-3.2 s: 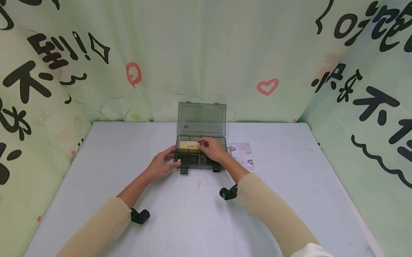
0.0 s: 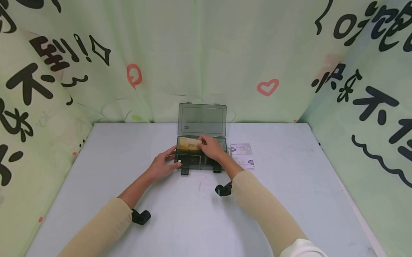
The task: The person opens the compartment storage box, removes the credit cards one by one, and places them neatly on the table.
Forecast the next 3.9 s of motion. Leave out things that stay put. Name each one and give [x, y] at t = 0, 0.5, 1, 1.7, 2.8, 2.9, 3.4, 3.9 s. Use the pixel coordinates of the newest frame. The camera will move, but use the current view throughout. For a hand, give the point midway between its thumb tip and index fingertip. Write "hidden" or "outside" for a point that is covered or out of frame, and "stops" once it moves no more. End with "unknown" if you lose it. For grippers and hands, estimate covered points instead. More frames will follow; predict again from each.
yellow credit card: [189, 144] [191, 141] [194, 140] [203, 139] [219, 139] [219, 139] [226, 140] [235, 141]
right hand: [204, 144] [205, 141] [208, 139] [216, 138] [232, 137] [233, 137] [240, 138] [248, 138]

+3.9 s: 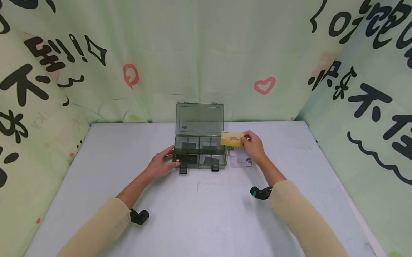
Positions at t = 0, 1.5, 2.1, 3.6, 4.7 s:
yellow credit card: [232, 139] [256, 144] [261, 146] stops
right hand: [246, 137] [270, 141] [275, 143] [272, 144] [258, 140]

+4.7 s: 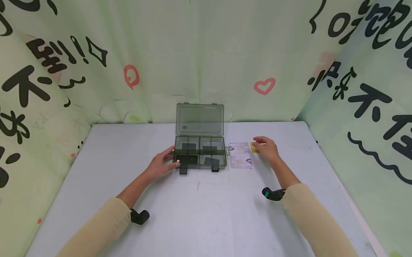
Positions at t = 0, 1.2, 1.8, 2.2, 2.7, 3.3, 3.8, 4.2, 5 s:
right hand: [258, 140] [236, 142] [227, 143] [224, 143] [215, 146] [207, 153] [204, 154] [201, 155] [197, 158]

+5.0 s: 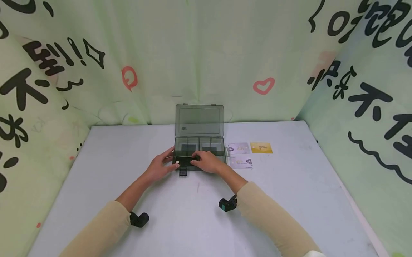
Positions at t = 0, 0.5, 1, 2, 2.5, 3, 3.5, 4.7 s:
black credit card: [187, 161] [187, 161] [187, 161] [186, 157] [188, 154] [199, 151] [209, 150] [234, 151]
right hand: [197, 159] [197, 159] [196, 160] [202, 160] [202, 155] [211, 145] [221, 143] [247, 146]

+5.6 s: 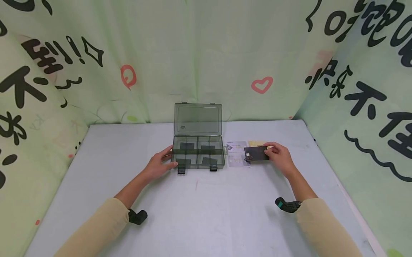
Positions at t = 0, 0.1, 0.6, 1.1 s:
black credit card: [256, 153] [259, 155] [264, 159] hidden
right hand: [269, 147] [271, 149] [276, 152] unknown

